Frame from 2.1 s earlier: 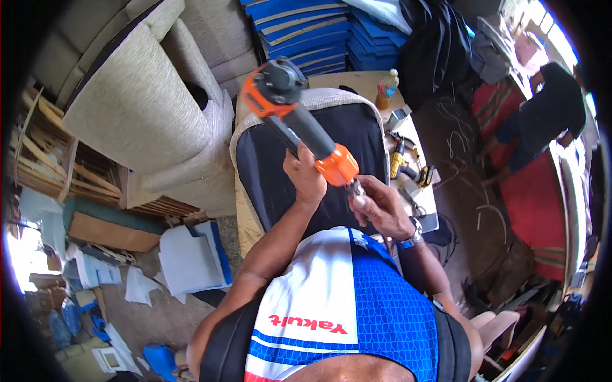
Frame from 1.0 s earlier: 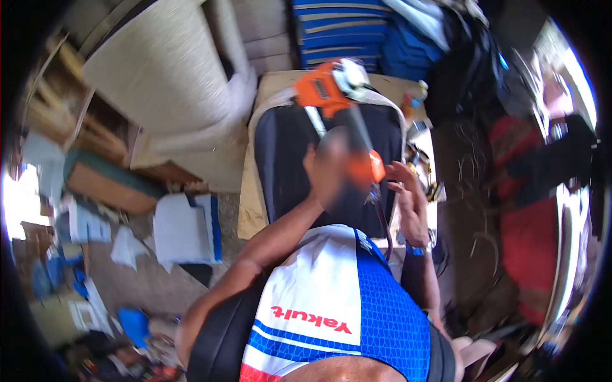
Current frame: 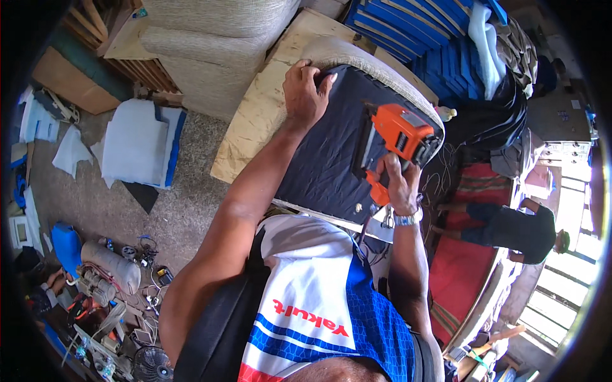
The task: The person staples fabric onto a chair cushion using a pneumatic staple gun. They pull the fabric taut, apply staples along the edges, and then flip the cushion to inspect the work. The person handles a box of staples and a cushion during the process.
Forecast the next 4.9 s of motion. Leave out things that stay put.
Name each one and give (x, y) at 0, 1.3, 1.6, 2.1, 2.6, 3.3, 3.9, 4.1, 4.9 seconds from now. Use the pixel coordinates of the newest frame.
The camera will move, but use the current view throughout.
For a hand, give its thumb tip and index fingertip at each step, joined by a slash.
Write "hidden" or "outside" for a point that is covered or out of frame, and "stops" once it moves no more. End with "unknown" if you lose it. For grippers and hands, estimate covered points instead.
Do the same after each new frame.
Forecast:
orange pneumatic staple gun: (394, 148) (383, 106) (373, 97) (370, 91) (367, 85) (372, 91) (367, 102) (367, 110) (354, 93)
beige upholstered chair seat with black underside: (349, 138) (344, 130) (340, 134) (333, 136) (331, 146) (332, 142) (328, 136) (329, 136) (326, 153)
dark red air hose: (367, 239) (381, 206) (385, 197) (365, 208) (374, 207) (372, 200) (351, 200) (350, 199) (354, 210)
left hand: (330, 76)/(317, 71) (328, 79)/(318, 76) (326, 80)/(319, 78) (284, 121)/(275, 114) (313, 113)/(300, 105) (318, 89)/(308, 98) (319, 92)/(310, 102) (320, 93)/(311, 103) (296, 150)/(282, 141)
right hand: (388, 153)/(381, 168) (393, 128)/(394, 103) (381, 121)/(386, 98) (369, 114)/(380, 103) (362, 108)/(375, 102) (364, 117)/(378, 108) (368, 126)/(373, 111) (368, 132)/(369, 109) (352, 124)/(356, 117)

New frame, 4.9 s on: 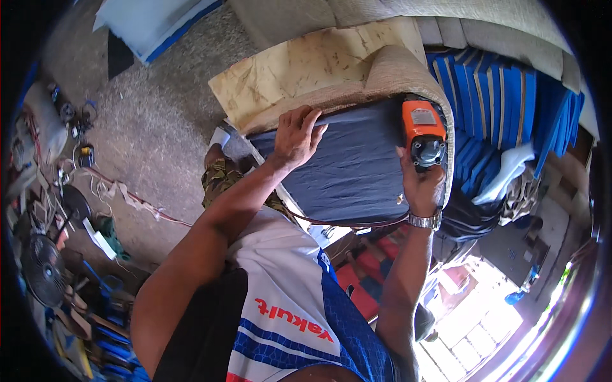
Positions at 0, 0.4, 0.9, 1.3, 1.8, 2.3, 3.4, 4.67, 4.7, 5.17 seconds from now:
orange pneumatic staple gun: (424, 134) (428, 122) (430, 131) (414, 157) (405, 148) (377, 151) (374, 172) (341, 155) (340, 157) (327, 161)
beige upholstered chair seat with black underside: (349, 153) (343, 154) (350, 152) (359, 149) (358, 149) (355, 152) (356, 154) stops
dark red air hose: (344, 225) (351, 231) (345, 224) (343, 216) (340, 213) (325, 212) (296, 212) (294, 209) (294, 210) (284, 208)
left hand: (322, 127)/(319, 110) (301, 118)/(293, 112) (353, 120)/(343, 102) (355, 108)/(345, 100) (355, 109)/(342, 105) (353, 108)/(342, 99) (297, 140)/(284, 127) (308, 124)/(300, 119) (308, 124)/(300, 119) (280, 138)/(273, 130)
right hand: (400, 154)/(406, 151) (402, 139)/(413, 140) (406, 151)/(415, 152) (398, 178)/(412, 166) (399, 178)/(413, 150) (377, 178)/(393, 146) (367, 195)/(386, 163) (341, 182)/(355, 149) (339, 182)/(353, 150) (330, 186)/(341, 153)

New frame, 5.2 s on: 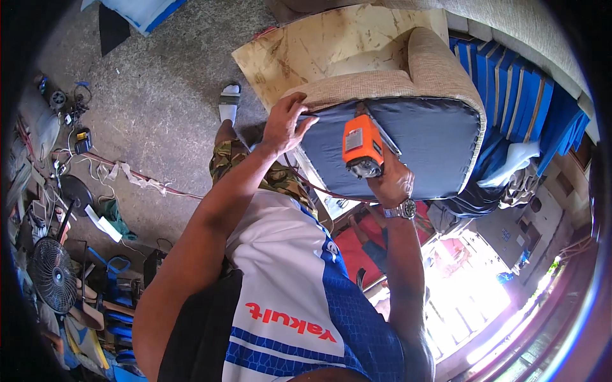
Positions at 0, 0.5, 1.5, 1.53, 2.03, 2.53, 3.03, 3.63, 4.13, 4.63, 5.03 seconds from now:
orange pneumatic staple gun: (364, 145) (349, 144) (312, 148) (311, 149) (296, 153) (282, 154) (273, 147) (299, 196) (351, 214) (418, 234) (419, 218)
beige upholstered chair seat with black underside: (392, 137) (390, 137) (391, 136) (391, 136) (389, 136) (393, 133) (393, 133) (393, 133) (402, 149) (404, 138) (407, 138)
dark red air hose: (320, 190) (309, 185) (280, 164) (280, 164) (271, 151) hidden hidden (323, 242) (338, 256) (380, 274) (378, 266)
left hand: (315, 117)/(307, 108) (306, 113)/(300, 108) (290, 115)/(282, 108) (289, 115)/(282, 108) (279, 110)/(275, 106) (242, 111)/(235, 115) (264, 72)/(260, 61) (329, 129)/(366, 114) (442, 172)/(454, 179) (442, 179)/(449, 180) (443, 181)/(447, 179)
right hand: (366, 169)/(379, 140) (352, 168)/(362, 140) (319, 168)/(329, 144) (319, 170)/(329, 146) (308, 176)/(316, 152) (298, 173)/(303, 150) (285, 172)/(290, 153) (289, 211)/(294, 200) (346, 218)/(342, 213) (420, 238)/(413, 227) (424, 221)/(413, 210)

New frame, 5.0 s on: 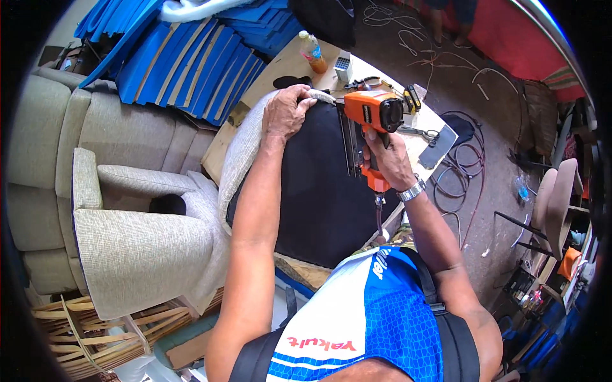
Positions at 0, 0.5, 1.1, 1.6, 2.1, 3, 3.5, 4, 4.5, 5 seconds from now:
orange pneumatic staple gun: (371, 129) (356, 119) (351, 115) (379, 144) (434, 251) (454, 266) (456, 222) (422, 208) (416, 204) (415, 198)
beige upholstered chair seat with black underside: (308, 177) (306, 178) (305, 178) (312, 178) (312, 180) (310, 188) (312, 184) stops
dark red air hose: (464, 172) (456, 158) (448, 159) (462, 168) (469, 190) (469, 194) (478, 194) (464, 193) stops
left hand: (313, 102)/(307, 96) (311, 97)/(307, 93) (290, 80)/(293, 82) (273, 77)/(280, 74) (372, 222)/(374, 208) (378, 161)/(382, 149) (389, 176)/(389, 163) (397, 170)/(397, 165) (399, 170)/(398, 165) (374, 153)/(374, 145)
right hand: (366, 130)/(367, 143) (349, 124)/(354, 139) (342, 122)/(351, 138) (382, 165)/(387, 158) (430, 261)/(436, 259) (447, 274)/(449, 272) (444, 237)/(447, 233) (414, 208)/(411, 216) (408, 203)/(408, 203) (408, 197)/(403, 206)

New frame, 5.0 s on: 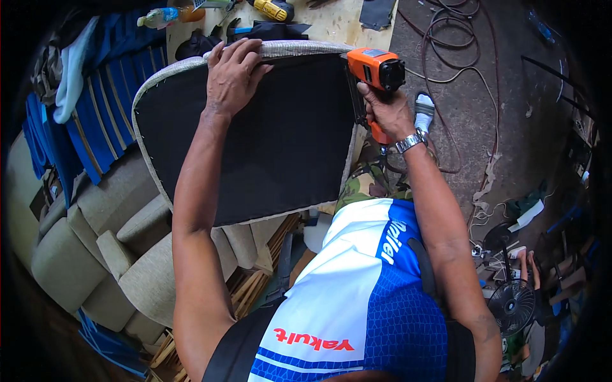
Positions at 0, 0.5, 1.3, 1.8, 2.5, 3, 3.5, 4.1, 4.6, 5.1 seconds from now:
orange pneumatic staple gun: (374, 81) (367, 83) (330, 77) (325, 72) (314, 75) (292, 74) (280, 70) (272, 73) stops
dark red air hose: (449, 40) (443, 44) (423, 36) (427, 38) (428, 21) (386, 26) (393, 28) (430, 27) (444, 32) (437, 29)
left hand: (270, 64)/(262, 56) (268, 52)/(265, 46) (272, 51)/(266, 44) (243, 66)/(234, 56) (219, 60)/(213, 61) (223, 55)/(216, 52) (175, 63)/(172, 55) (206, 71)/(203, 62) (204, 68)/(203, 62) (206, 75)/(202, 66)
right hand: (358, 86)/(366, 98) (350, 91)/(360, 101) (310, 89)/(325, 89) (303, 85)/(318, 91) (295, 91)/(309, 95) (268, 93)/(287, 99) (262, 85)/(287, 94) (258, 88)/(276, 87) stops

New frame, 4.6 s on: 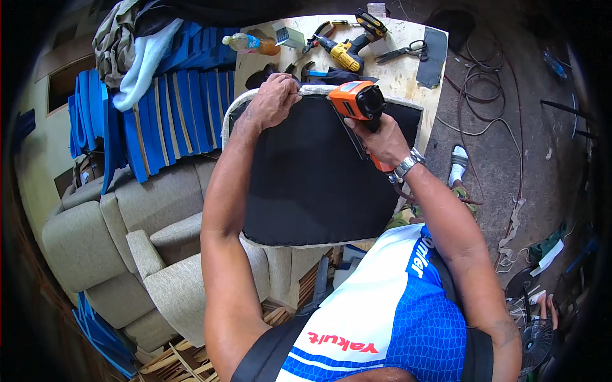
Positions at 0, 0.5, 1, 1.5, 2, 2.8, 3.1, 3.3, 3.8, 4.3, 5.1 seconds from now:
orange pneumatic staple gun: (359, 113) (360, 113) (360, 111) (350, 110) (344, 105) (309, 105) (390, 80) (431, 62) (400, 65) (384, 81) hidden
beige upholstered chair seat with black underside: (311, 164) (315, 168) (314, 167) (320, 169) (323, 161) (340, 157) (340, 157) (340, 157) (340, 157) (338, 155) (327, 127)
dark red air hose: (483, 91) (479, 89) (480, 88) (464, 86) (466, 82) (415, 102) (449, 70) (446, 77) (438, 92) (432, 104) hidden
left hand: (296, 97)/(296, 91) (298, 103)/(295, 94) (305, 100)/(297, 96) (307, 93)/(302, 90) (293, 89)/(274, 82) (210, 66)/(236, 59) (210, 61)/(235, 56) (240, 59)/(242, 55) (252, 64)/(250, 74) (241, 207)/(254, 208) (238, 212)/(249, 205)
right hand: (346, 123)/(356, 123) (348, 124)/(357, 125) (348, 123)/(356, 124) (340, 123)/(349, 123) (332, 117)/(344, 122) (304, 121)/(316, 120) (380, 103)/(394, 95) (437, 87)/(430, 66) (423, 80)/(404, 57) (319, 56)/(311, 52) (242, 124)/(234, 121)

